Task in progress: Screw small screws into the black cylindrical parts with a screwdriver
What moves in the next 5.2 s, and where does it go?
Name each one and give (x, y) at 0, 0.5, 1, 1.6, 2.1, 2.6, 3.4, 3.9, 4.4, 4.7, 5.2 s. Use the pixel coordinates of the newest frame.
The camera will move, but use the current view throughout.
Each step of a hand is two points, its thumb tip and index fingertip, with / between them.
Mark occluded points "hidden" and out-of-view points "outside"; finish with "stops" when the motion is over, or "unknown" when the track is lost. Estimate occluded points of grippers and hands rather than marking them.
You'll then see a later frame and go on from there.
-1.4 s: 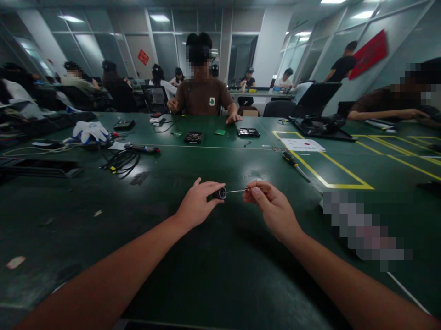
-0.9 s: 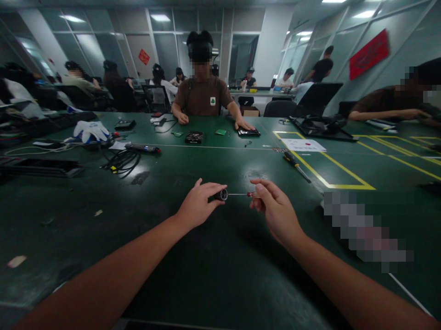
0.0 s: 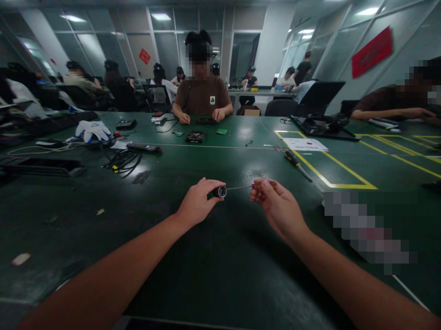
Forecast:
right hand: (261, 178)/(256, 182) (255, 184)/(250, 184) (255, 186)/(250, 186) (254, 186)/(249, 186) (252, 187)/(248, 187) (261, 177)/(257, 182) (254, 184)/(250, 185) (257, 181)/(252, 183) (253, 184)/(249, 185) (259, 178)/(256, 182) (255, 184)/(251, 184)

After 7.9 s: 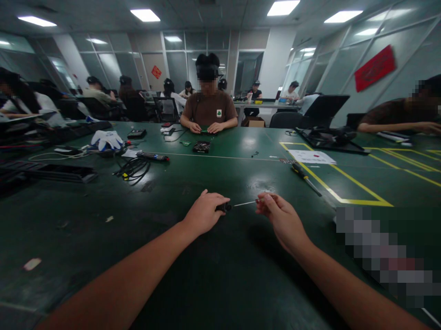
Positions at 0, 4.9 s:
black cylindrical part with silver rim: (225, 206) (87, 176)
small screwdriver with red collar: (257, 202) (270, 196)
left hand: (223, 211)/(232, 201) (95, 168)/(98, 163)
right hand: (263, 193)/(258, 197) (278, 185)/(271, 191)

